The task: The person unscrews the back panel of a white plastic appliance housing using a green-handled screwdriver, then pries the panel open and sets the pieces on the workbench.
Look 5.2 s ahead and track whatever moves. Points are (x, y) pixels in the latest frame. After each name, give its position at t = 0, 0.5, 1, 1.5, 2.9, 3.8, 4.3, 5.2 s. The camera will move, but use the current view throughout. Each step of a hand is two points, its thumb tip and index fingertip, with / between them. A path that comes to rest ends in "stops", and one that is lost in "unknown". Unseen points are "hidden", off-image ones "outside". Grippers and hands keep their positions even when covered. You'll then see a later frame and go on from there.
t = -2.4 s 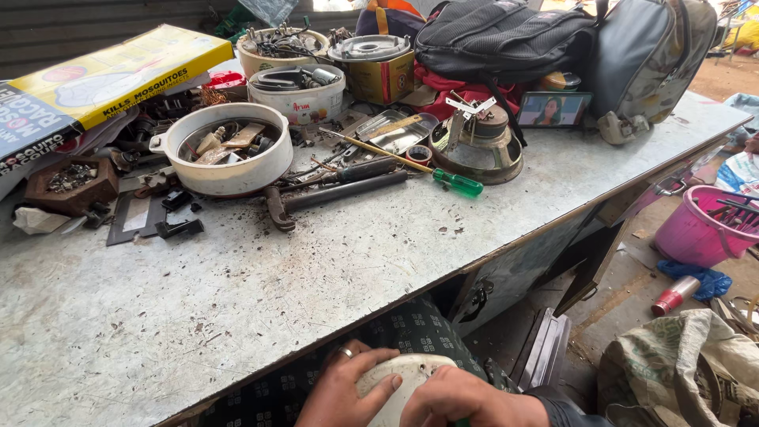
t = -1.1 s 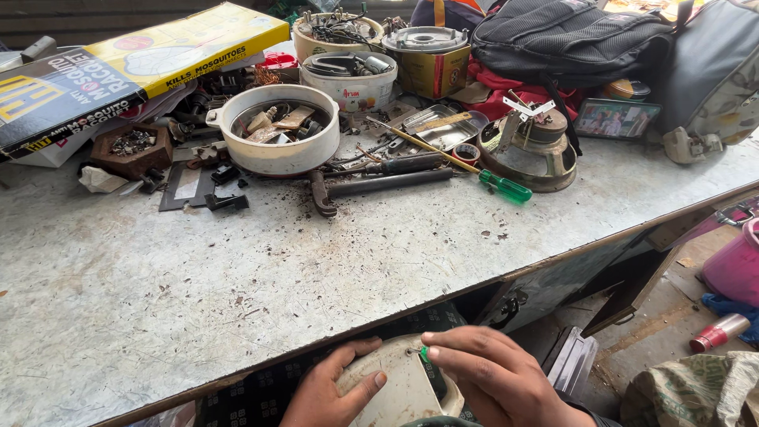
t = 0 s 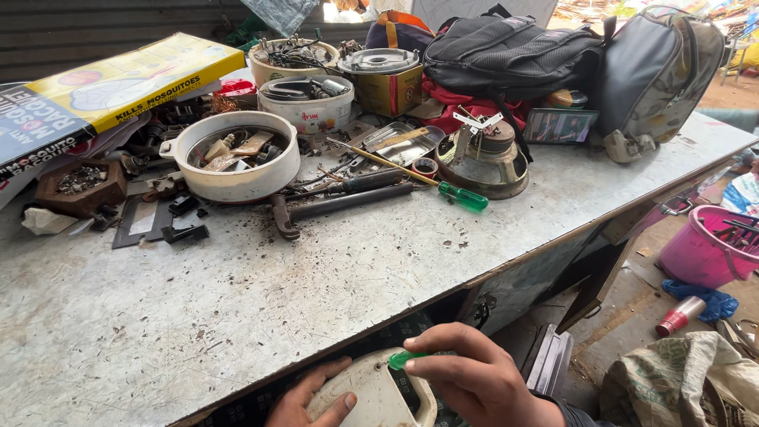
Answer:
right hand: (428, 382)/(416, 368) (414, 382)/(410, 367) (409, 392)/(406, 372) (418, 378)/(406, 360) (416, 376)/(403, 344) (422, 375)/(415, 346) (420, 375)/(408, 347) (429, 379)/(415, 342)

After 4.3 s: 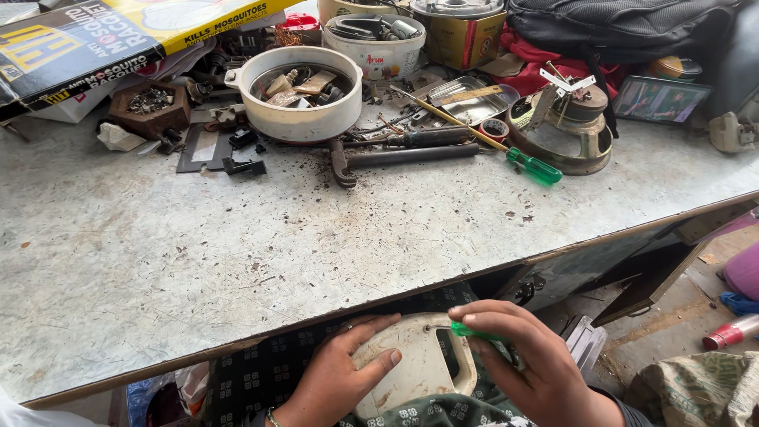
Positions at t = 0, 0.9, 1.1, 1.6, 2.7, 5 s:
white plastic appliance housing with handle: (410, 368) (410, 359) (411, 360) (424, 362) (360, 293) (360, 318)
short green-handled screwdriver: (463, 329) (461, 329) (465, 332) (485, 364) (418, 288) hidden
left hand: (400, 356)/(400, 318) (394, 350)/(392, 316) (394, 351)/(392, 318) (405, 364)/(408, 327) (324, 273)/(321, 250) (318, 327)/(321, 301)
right hand: (476, 347)/(470, 318) (478, 352)/(470, 313) (490, 352)/(483, 324) (497, 395)/(502, 379) (412, 308)/(424, 298) unknown

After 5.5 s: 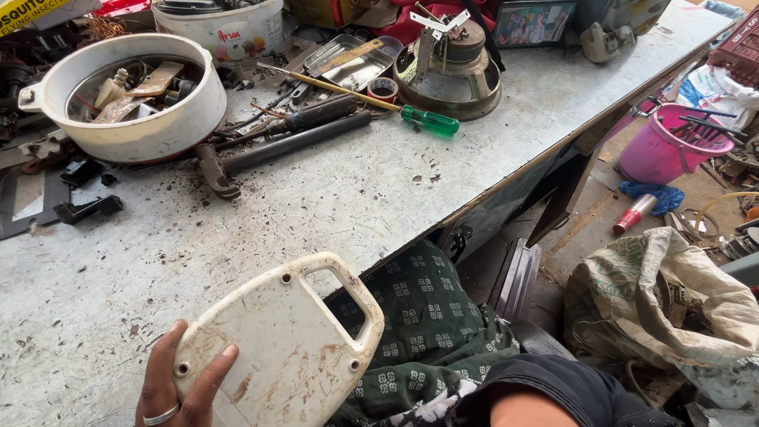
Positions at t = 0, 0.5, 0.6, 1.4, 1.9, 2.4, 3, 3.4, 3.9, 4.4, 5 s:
white plastic appliance housing with handle: (280, 348) (284, 350) (287, 350) (299, 350) (295, 358) (259, 329) (249, 313) stops
short green-handled screwdriver: hidden hidden (445, 418) (353, 294) (284, 372) (398, 289) (313, 297) (297, 276) (276, 285) (274, 290) (285, 314)
left hand: (239, 380)/(228, 348) (264, 395)/(227, 346) outside/(231, 345) (289, 403)/(254, 353) (300, 415)/(262, 359) (285, 425)/(204, 319) (276, 397)/(213, 274) (278, 380)/(214, 263) (278, 370)/(212, 267) (275, 364)/(207, 269) (273, 370)/(211, 267)

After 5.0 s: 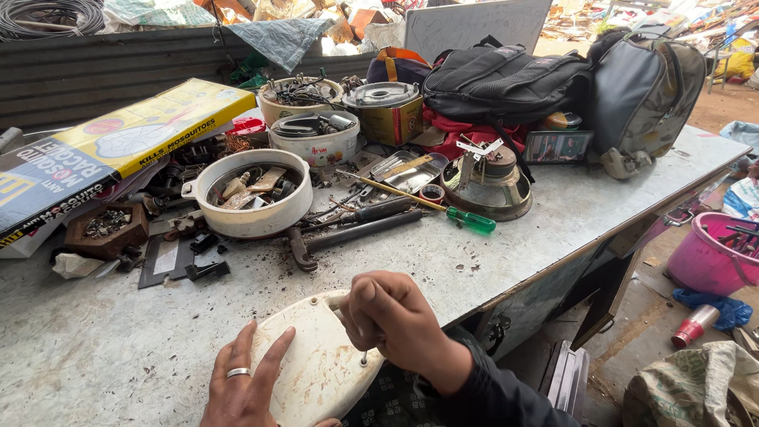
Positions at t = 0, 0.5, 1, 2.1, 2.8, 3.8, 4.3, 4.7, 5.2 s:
white plastic appliance housing with handle: (315, 362) (314, 356) (282, 341) (284, 336) (292, 342) (364, 314) (361, 312) (357, 310) (367, 312)
short green-handled screwdriver: (365, 353) (382, 338) (384, 373) (395, 363) (403, 360) (452, 346) (454, 344) (450, 348) (437, 349)
left hand: (330, 423)/(293, 322) (303, 395)/(248, 317) (259, 366)/(191, 314) (304, 350)/(258, 289) (295, 390)/(249, 322) (364, 357)/(329, 300) (362, 357)/(332, 298) (356, 350)/(332, 288) (359, 352)/(334, 281)
right hand: (369, 285)/(370, 322) (367, 326)/(385, 315) (385, 389)/(397, 375) (402, 385)/(401, 352) (410, 374)/(409, 350) (456, 365)/(456, 334) (460, 346)/(448, 339) (476, 381)/(433, 329) (457, 381)/(445, 345)

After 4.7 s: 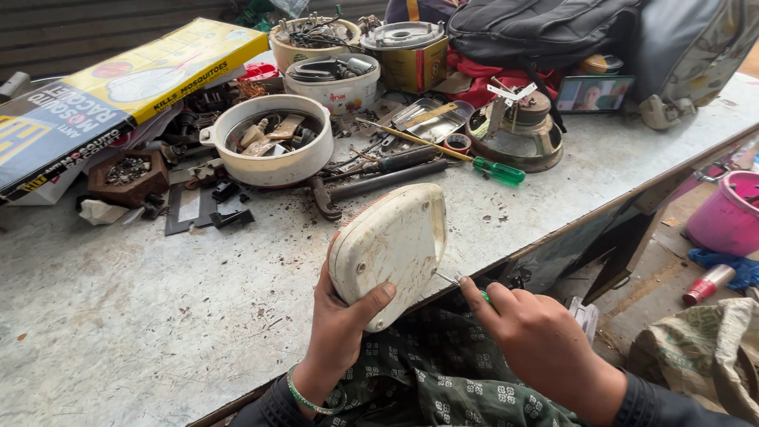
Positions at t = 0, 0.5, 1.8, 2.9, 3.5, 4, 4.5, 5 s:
white plastic appliance housing with handle: (389, 254) (400, 255) (406, 280) (393, 273) (392, 270) (470, 376) outside outside
short green-handled screwdriver: (480, 293) (469, 293) (472, 322) hidden hidden hidden outside outside
left hand: (390, 291)/(362, 233) (394, 293)/(365, 225) (396, 317)/(375, 241) (375, 292)/(363, 246) (372, 290)/(357, 249) (428, 403)/(429, 332) outside/(444, 381) outside/(450, 388)
right hand: (507, 324)/(464, 275) (489, 323)/(476, 289) (517, 359)/(490, 319) outside outside outside outside outside

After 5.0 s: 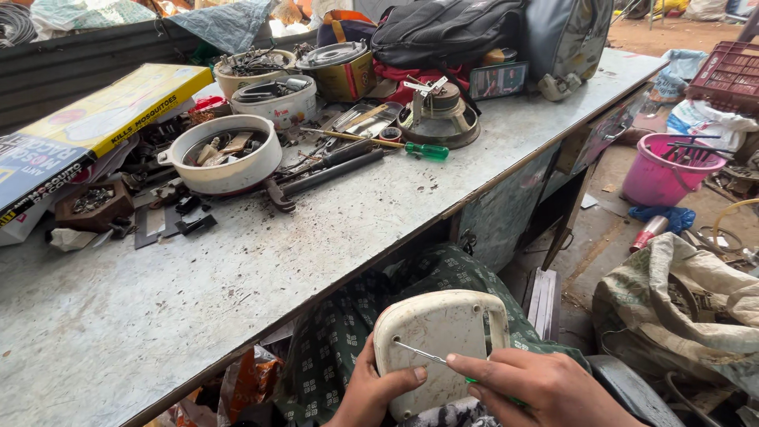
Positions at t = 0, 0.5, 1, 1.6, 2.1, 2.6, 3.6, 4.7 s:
white plastic appliance housing with handle: (439, 348) (421, 333) (433, 334) (449, 342) (440, 337) (424, 334) (454, 332) (450, 339)
short green-handled screwdriver: (451, 364) (454, 348) (486, 355) (498, 350) (543, 344) (531, 348) (505, 358) (469, 359)
left hand: (417, 373)/(401, 319) (421, 356)/(388, 302) (439, 357)/(410, 299) (454, 320)/(452, 294) (453, 333)/(433, 287) (401, 310)/(389, 284) (459, 347)/(440, 295) (458, 359)/(438, 311)
right hand: (484, 397)/(451, 358) (488, 379)/(460, 343) (496, 375)/(468, 340) (522, 378)/(489, 341) (553, 365)/(539, 340) (615, 407)/(582, 372) (512, 369)/(479, 345) (521, 393)/(488, 354)

